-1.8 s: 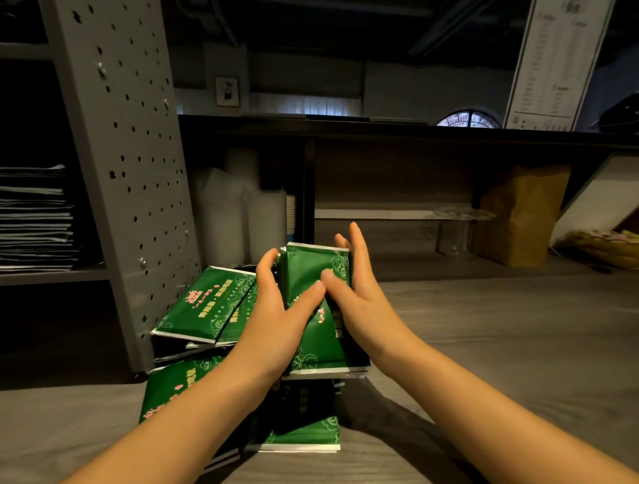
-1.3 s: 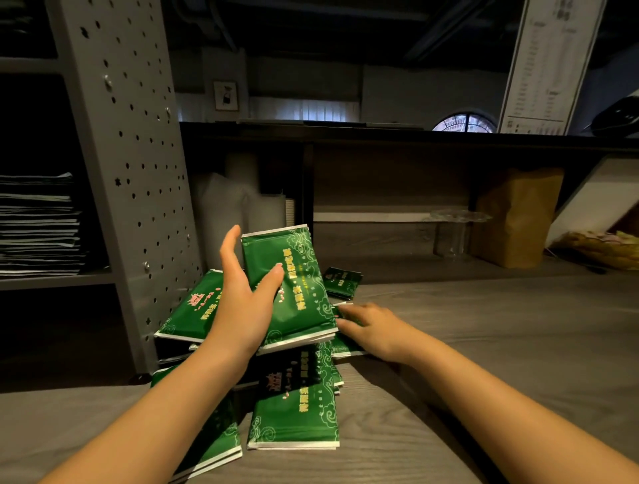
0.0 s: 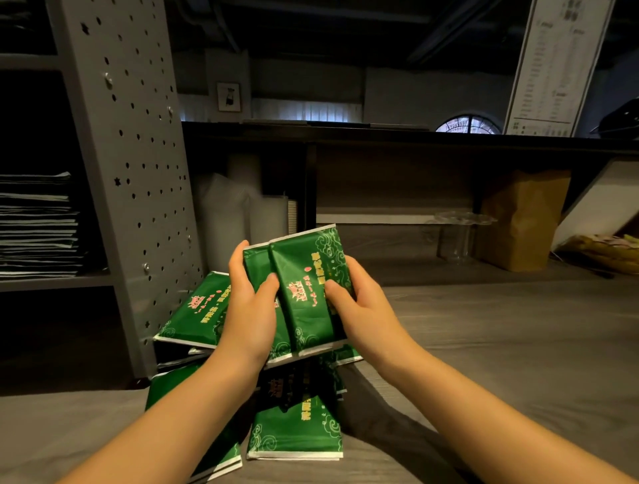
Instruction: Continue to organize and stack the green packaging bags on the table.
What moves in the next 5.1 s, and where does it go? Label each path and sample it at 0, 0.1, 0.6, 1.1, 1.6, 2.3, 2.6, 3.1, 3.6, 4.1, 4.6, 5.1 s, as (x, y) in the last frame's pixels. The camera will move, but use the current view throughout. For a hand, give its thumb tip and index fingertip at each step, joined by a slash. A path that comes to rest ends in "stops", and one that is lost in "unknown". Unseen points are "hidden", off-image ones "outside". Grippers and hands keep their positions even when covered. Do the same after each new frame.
stack of green packaging bags: (280, 304) (289, 303) (294, 303) (282, 291) (285, 294) (286, 296) (278, 307) (283, 289) (262, 280) (274, 291) (287, 293) (289, 294)
green packaging bag: (312, 289) (301, 295) (296, 302) hidden hidden hidden hidden hidden hidden hidden hidden hidden
green packaging bag: (346, 354) (346, 351) (345, 341) (344, 333) (369, 337) (347, 264) (291, 301) hidden hidden hidden hidden hidden
green packaging bag: (344, 287) (344, 287) (344, 287) (344, 287) (344, 287) (344, 287) (344, 287) (344, 287) (340, 285) (360, 320) (360, 324) (367, 263)
left hand: (272, 264)/(253, 229) (264, 259)/(260, 231) (299, 277)/(269, 231) (280, 263)/(250, 227) (283, 267)/(253, 229) (280, 267)/(255, 236) (254, 254)/(251, 233) (281, 260)/(240, 223) (265, 251)/(215, 211) (277, 264)/(234, 222) (290, 266)/(251, 225) (287, 267)/(265, 246)
right hand: (322, 279)/(310, 257) (309, 289)/(307, 249) (306, 297)/(319, 247) (337, 338)/(333, 314) (380, 345)/(367, 292) (352, 274)/(354, 227) (302, 303)/(310, 245) (338, 270)/(329, 247) (333, 289)/(333, 275) (358, 307)/(360, 315) (362, 340)/(356, 285) (366, 267)/(360, 245)

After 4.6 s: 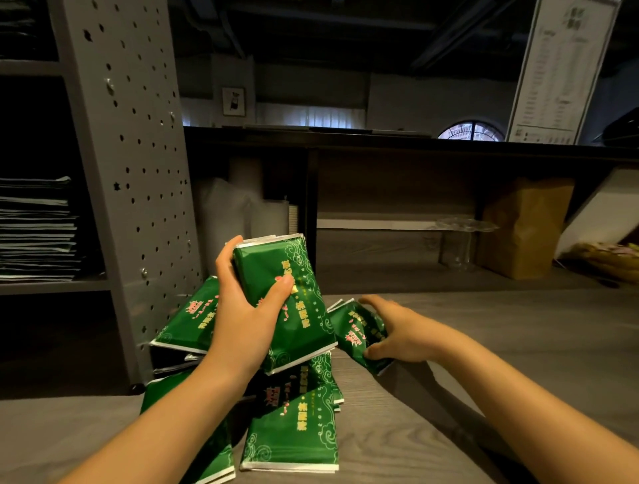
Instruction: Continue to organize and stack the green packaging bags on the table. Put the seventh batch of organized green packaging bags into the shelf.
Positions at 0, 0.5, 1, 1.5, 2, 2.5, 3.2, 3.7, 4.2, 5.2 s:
stack of green packaging bags: (286, 301) (288, 304) (291, 319) (361, 312) (422, 417) outside outside (129, 305) hidden hidden
green packaging bag: (359, 334) (367, 274) (293, 319) hidden hidden hidden hidden hidden hidden hidden
left hand: (289, 275)/(251, 232) (286, 275)/(265, 253) (286, 278)/(271, 261) (357, 285)/(310, 224) (402, 375)/(386, 314) (516, 480)/(357, 318) (443, 438)/(362, 332) (230, 267)/(168, 181) outside outside
right hand: (361, 350)/(356, 293) (366, 277)/(361, 254) (297, 320)/(302, 263) (359, 277)/(350, 253) (401, 362)/(417, 268) (435, 477)/(440, 314) (412, 417)/(386, 321) (231, 223)/(226, 192) outside outside

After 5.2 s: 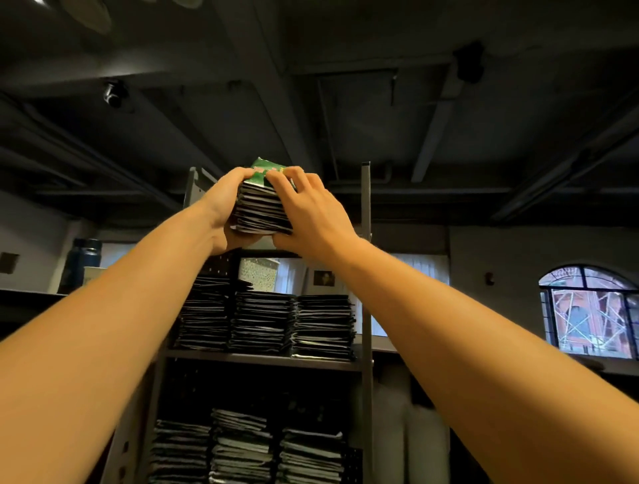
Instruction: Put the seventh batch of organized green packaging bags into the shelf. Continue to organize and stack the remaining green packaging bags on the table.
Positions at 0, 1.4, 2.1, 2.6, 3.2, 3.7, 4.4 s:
stack of green packaging bags: (262, 200) (210, 208) (252, 215) hidden hidden hidden hidden
left hand: (259, 172)/(278, 200) (236, 248)/(215, 216) (401, 387)/(397, 356) outside outside outside outside
right hand: (273, 234)/(269, 172) (238, 209)/(237, 184) (417, 372)/(405, 362) outside outside outside outside

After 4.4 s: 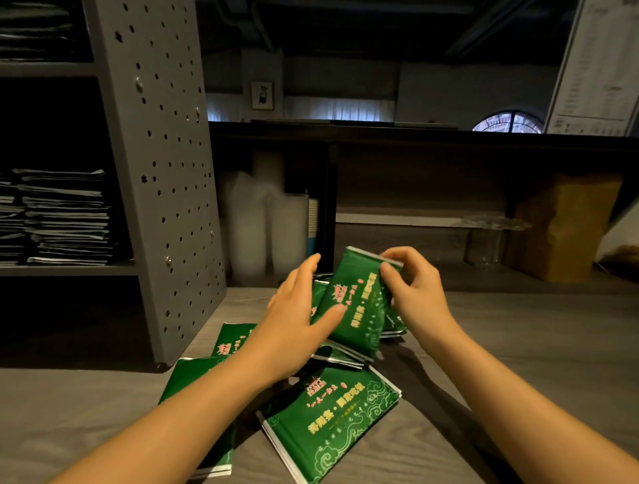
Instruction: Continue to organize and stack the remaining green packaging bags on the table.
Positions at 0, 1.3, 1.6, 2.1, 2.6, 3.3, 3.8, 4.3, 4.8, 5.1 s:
stack of green packaging bags: (351, 304) (295, 283) (305, 293) (308, 285) (284, 276) (310, 296) (316, 298) (339, 304) (285, 279) (285, 281)
green packaging bag: (354, 299) (377, 264) (325, 298) hidden hidden hidden hidden hidden hidden hidden
green packaging bag: hidden (355, 317) (355, 317) (355, 317) (342, 315) (378, 289) (358, 305) (343, 303) hidden hidden
green packaging bag: (332, 417) (332, 417) (332, 417) (332, 417) (332, 417) (332, 417) (332, 417) (332, 417) (327, 414) (334, 399)
left hand: (347, 300)/(321, 243) (289, 267)/(266, 228) (304, 263)/(305, 245) (300, 275)/(270, 224) (277, 266)/(250, 232) (302, 284)/(293, 245) (323, 277)/(326, 248) (332, 293)/(321, 242) (281, 271)/(260, 233) (283, 274)/(261, 235)
right hand: (379, 265)/(378, 264) (379, 258)/(398, 218) (330, 293)/(349, 239) (362, 272)/(363, 249) (357, 314)/(366, 303) (386, 243)/(394, 216) (367, 263)/(381, 228) (368, 258)/(378, 222) (336, 373)/(382, 369) (346, 355)/(360, 339)

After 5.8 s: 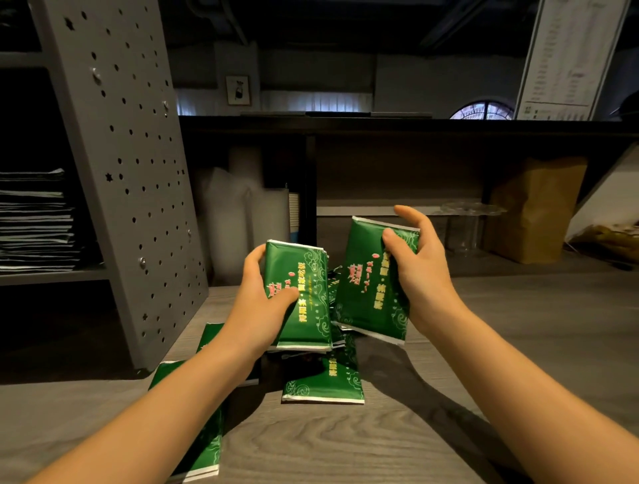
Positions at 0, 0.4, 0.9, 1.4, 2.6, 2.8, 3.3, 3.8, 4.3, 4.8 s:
stack of green packaging bags: (298, 296) (303, 302) (336, 318) (266, 276) (297, 301) (316, 302) (287, 284) (281, 284) (281, 285) (286, 289)
green packaging bag: (376, 279) (352, 305) (338, 316) hidden hidden hidden hidden hidden hidden hidden
green packaging bag: hidden hidden hidden (325, 290) (342, 291) (323, 297) hidden hidden hidden hidden
green packaging bag: hidden hidden hidden hidden hidden hidden (358, 298) (353, 301) (358, 306) (383, 299)
left hand: (295, 284)/(276, 241) (308, 281)/(301, 246) (330, 306)/(317, 249) (258, 270)/(223, 224) (298, 290)/(302, 253) (302, 271)/(306, 249) (283, 268)/(247, 218) (278, 270)/(244, 224) (278, 273)/(245, 227) (281, 274)/(251, 228)
right hand: (383, 228)/(390, 206) (355, 252)/(364, 221) (343, 254)/(349, 227) (336, 301)/(331, 277) (356, 259)/(360, 225) (337, 265)/(353, 227) (377, 273)/(369, 257) (355, 302)/(356, 298) (353, 301)/(375, 300) (389, 296)/(389, 299)

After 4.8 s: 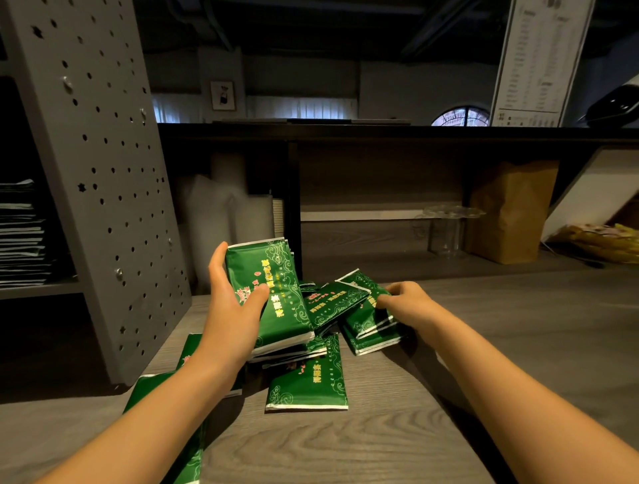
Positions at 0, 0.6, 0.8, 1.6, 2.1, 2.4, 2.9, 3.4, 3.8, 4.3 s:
stack of green packaging bags: (270, 296) (276, 299) (276, 302) (281, 303) (275, 301) (270, 300) (271, 295) (286, 309) (285, 301) (277, 302)
green packaging bag: (367, 303) (383, 284) (376, 284) (393, 295) (332, 257) (278, 295) hidden hidden hidden hidden
green packaging bag: (373, 339) (373, 339) (373, 339) (373, 339) (373, 339) (373, 339) (373, 339) (402, 319) (397, 270) (284, 288)
left hand: (264, 281)/(232, 236) (270, 285)/(240, 238) (272, 284)/(243, 240) (276, 286)/(250, 243) (272, 285)/(263, 270) (255, 266)/(253, 261) (272, 277)/(236, 247) (287, 288)/(258, 254) (288, 284)/(259, 247) (254, 265)/(249, 246)
right hand: (374, 300)/(374, 303) (405, 275)/(405, 270) (395, 269)/(390, 261) (396, 303)/(408, 281) (338, 268)/(343, 234) (289, 295)/(290, 264) (339, 278)/(333, 269) (389, 322)/(411, 295) (398, 270)/(405, 248) (293, 288)/(302, 248)

